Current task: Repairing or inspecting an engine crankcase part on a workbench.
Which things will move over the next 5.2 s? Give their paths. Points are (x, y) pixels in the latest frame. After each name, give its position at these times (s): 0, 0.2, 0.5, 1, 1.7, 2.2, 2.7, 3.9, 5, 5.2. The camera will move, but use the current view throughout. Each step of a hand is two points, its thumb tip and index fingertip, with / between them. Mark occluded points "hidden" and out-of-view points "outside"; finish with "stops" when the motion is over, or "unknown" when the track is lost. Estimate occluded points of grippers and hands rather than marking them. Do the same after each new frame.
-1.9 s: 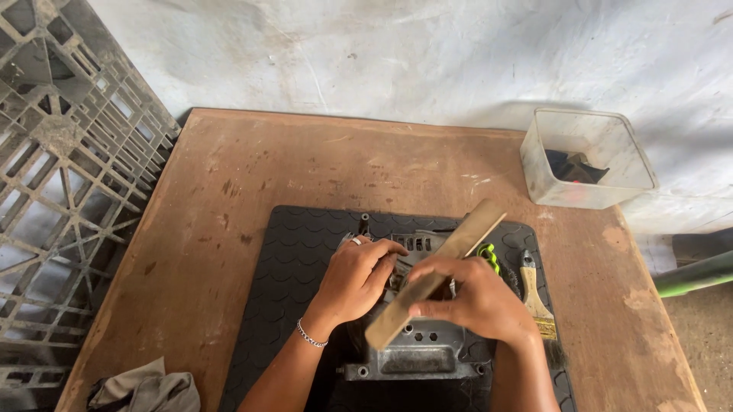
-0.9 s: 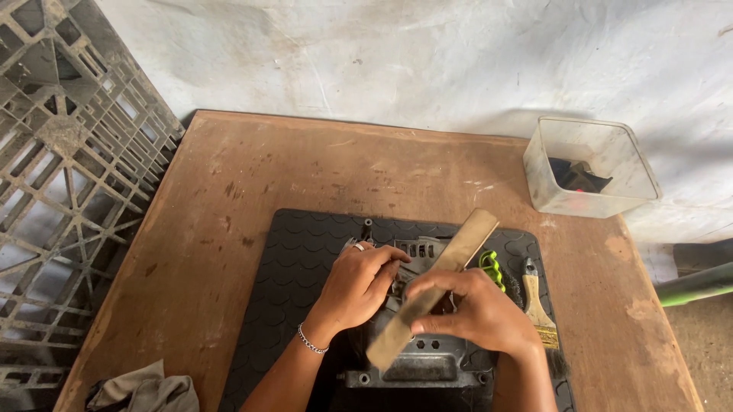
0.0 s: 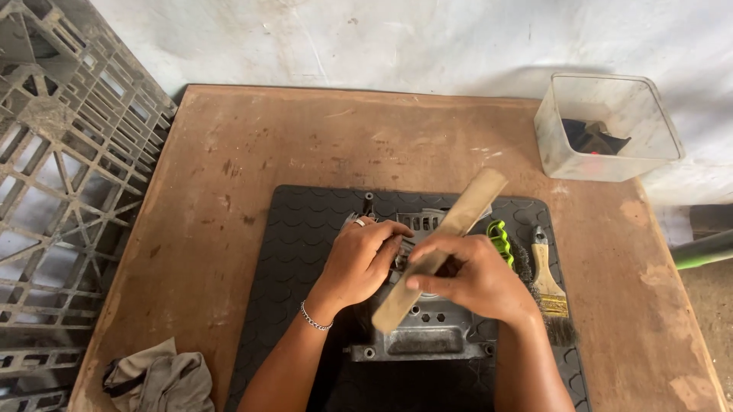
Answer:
flat wooden stick: (440, 250) (429, 259) (448, 245) (477, 236) (469, 252) (476, 242) (466, 250) (476, 231) (456, 251) (449, 261)
left hand: (396, 237)/(411, 232) (395, 237)/(409, 233) (398, 242)/(410, 237) (397, 241)/(409, 235) (397, 241)/(407, 237) (398, 240)/(410, 237) (397, 240)/(409, 237) (396, 239)/(410, 236) (403, 245)/(406, 238) (406, 252)/(408, 241)
right hand: (412, 283)/(404, 259) (414, 291)/(403, 267) (421, 282)/(414, 257) (451, 268)/(447, 246) (456, 288)/(439, 269) (459, 283)/(443, 255) (452, 289)/(439, 266) (455, 268)/(448, 250) (436, 293)/(425, 261) (431, 305)/(415, 270)

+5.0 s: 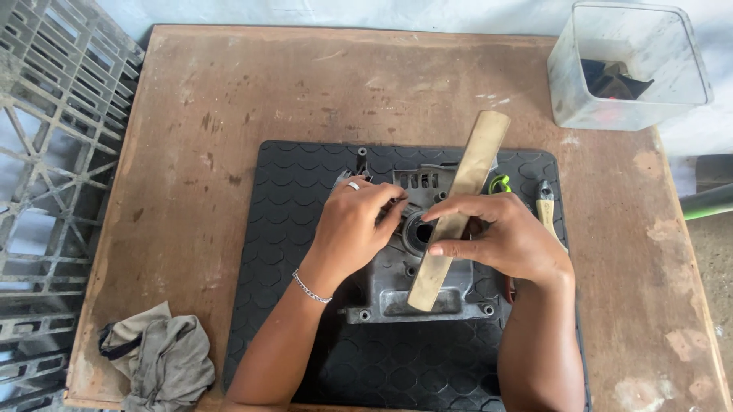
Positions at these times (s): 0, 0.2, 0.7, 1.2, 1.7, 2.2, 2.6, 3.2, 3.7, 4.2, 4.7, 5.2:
flat wooden stick: (459, 211) (452, 222) (458, 211) (471, 202) (468, 199) (475, 197) (465, 205) (478, 191) (498, 182) (484, 191) (492, 185) (466, 195)
left hand: (401, 204)/(405, 197) (404, 212)/(406, 199) (418, 205)/(387, 216) (415, 214)/(401, 207) (411, 222)/(407, 209) (411, 222)/(407, 211) (409, 222)/(406, 211) (409, 216)/(405, 209) (408, 222)/(405, 210) (395, 203)/(409, 196) (393, 198)/(411, 186) (392, 198)/(408, 188)
right hand: (436, 256)/(425, 221) (430, 267)/(414, 232) (435, 257)/(423, 222) (441, 245)/(432, 217) (441, 248)/(433, 218) (445, 245)/(440, 216) (438, 251)/(431, 226) (442, 235)/(442, 209) (453, 226)/(459, 199) (439, 220)/(449, 195) (456, 220)/(460, 191) (437, 229)/(440, 201)

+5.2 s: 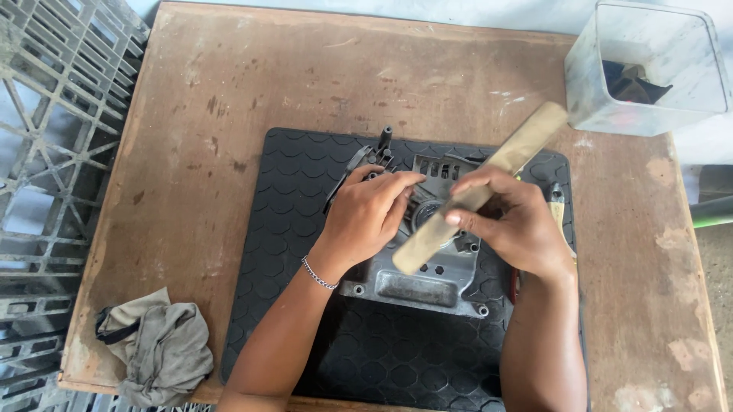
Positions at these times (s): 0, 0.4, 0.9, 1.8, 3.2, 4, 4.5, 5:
flat wooden stick: (480, 188) (484, 185) (474, 190) (484, 188) (518, 186) (495, 188) (510, 175) (513, 173)
left hand: (403, 188)/(420, 178) (403, 186)/(422, 174) (402, 186)/(419, 176) (402, 186)/(421, 178) (410, 281)/(401, 195) (436, 284)/(423, 177) (433, 268)/(420, 172) (415, 261)/(419, 190)
right hand: (448, 222)/(452, 193) (460, 209)/(459, 185) (448, 219)/(443, 194) (460, 215)/(457, 189) (487, 219)/(490, 197) (471, 217)/(472, 199) (478, 205)/(483, 187) (480, 201)/(485, 177)

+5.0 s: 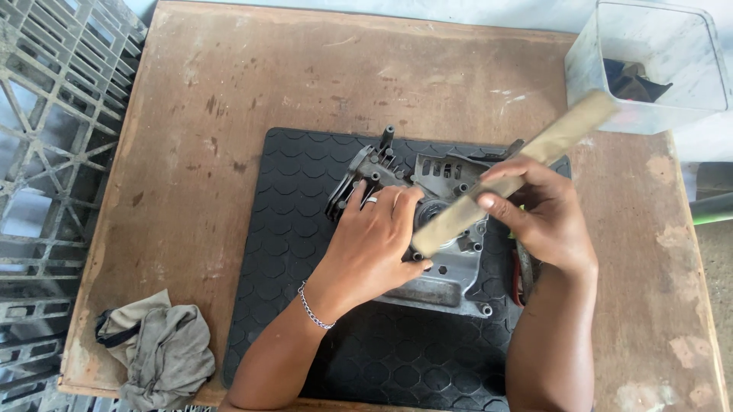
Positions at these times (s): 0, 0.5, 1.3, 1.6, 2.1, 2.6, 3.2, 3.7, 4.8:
flat wooden stick: (513, 174) (524, 172) (580, 178) (514, 180) (493, 199) (494, 210) (505, 177) (490, 169) (506, 191)
grey metal engine crankcase: (425, 230) (424, 229) (410, 232) (412, 232) (412, 228) (418, 225) (421, 218) (412, 214) (420, 224)
left hand: (415, 262)/(418, 191) (418, 256)/(417, 188) (382, 237)/(407, 208) (423, 265)/(410, 179) (429, 308)/(424, 184) (400, 298)/(430, 195) (411, 290)/(434, 195) (409, 285)/(410, 175) (413, 280)/(411, 189)
right hand: (480, 202)/(485, 178) (489, 199)/(493, 177) (519, 215)/(539, 196) (479, 211)/(484, 192) (488, 219)/(475, 204) (513, 232)/(473, 217) (499, 177)/(495, 176) (466, 185)/(464, 170) (474, 207)/(477, 193)

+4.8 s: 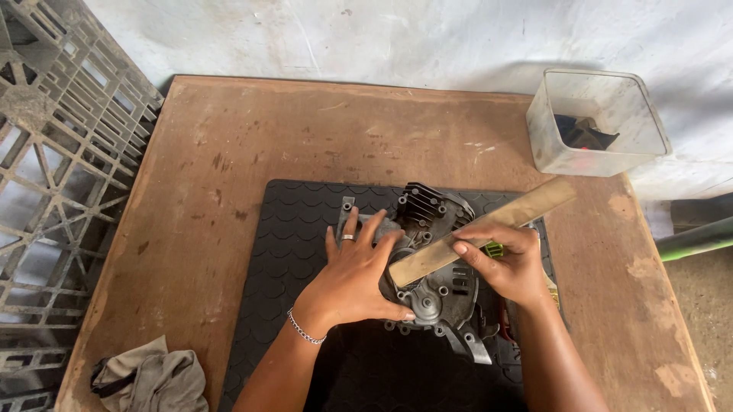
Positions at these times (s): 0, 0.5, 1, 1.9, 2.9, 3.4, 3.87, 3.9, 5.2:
flat wooden stick: (482, 232) (489, 233) (489, 226) (501, 256) (497, 232) (479, 242) (472, 256) (471, 257) (484, 256)
left hand: (405, 319)/(399, 234) (405, 312)/(409, 245) (413, 312)/(406, 247) (401, 311)/(405, 241) (392, 253)/(394, 236) (393, 249)/(408, 246) (400, 246)/(407, 241) (400, 247)/(407, 243) (402, 253)/(407, 249)
right hand: (455, 249)/(457, 235) (467, 246)/(469, 234) (473, 240)/(470, 227) (483, 267)/(486, 257) (474, 246)/(480, 246) (460, 260)/(464, 248) (447, 277)/(452, 265) (446, 279)/(450, 266) (464, 275)/(461, 268)

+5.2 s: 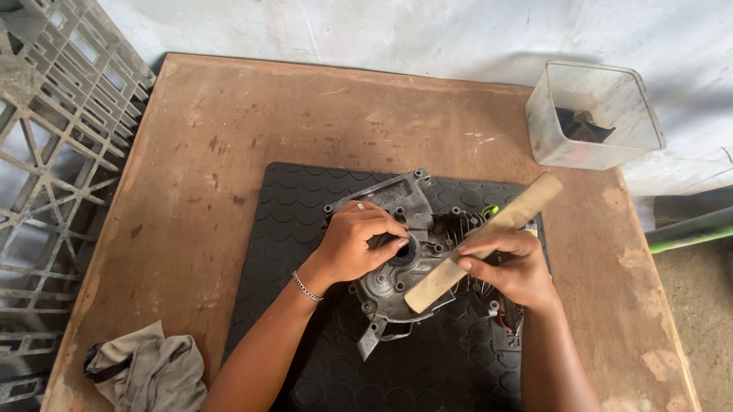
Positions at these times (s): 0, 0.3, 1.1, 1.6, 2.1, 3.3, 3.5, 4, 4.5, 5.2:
flat wooden stick: (483, 243) (478, 232) (466, 244) (484, 235) (484, 222) (462, 232) (471, 214) (469, 223) (482, 213) (475, 219)
right hand: (463, 261)/(461, 255) (455, 253)/(454, 245) (446, 264)/(445, 252) (457, 253)/(460, 242) (452, 249)/(456, 234) (445, 261)/(439, 241) (446, 243)/(446, 218) (444, 250)/(448, 237) (452, 245)/(457, 230) (450, 246)/(448, 233)

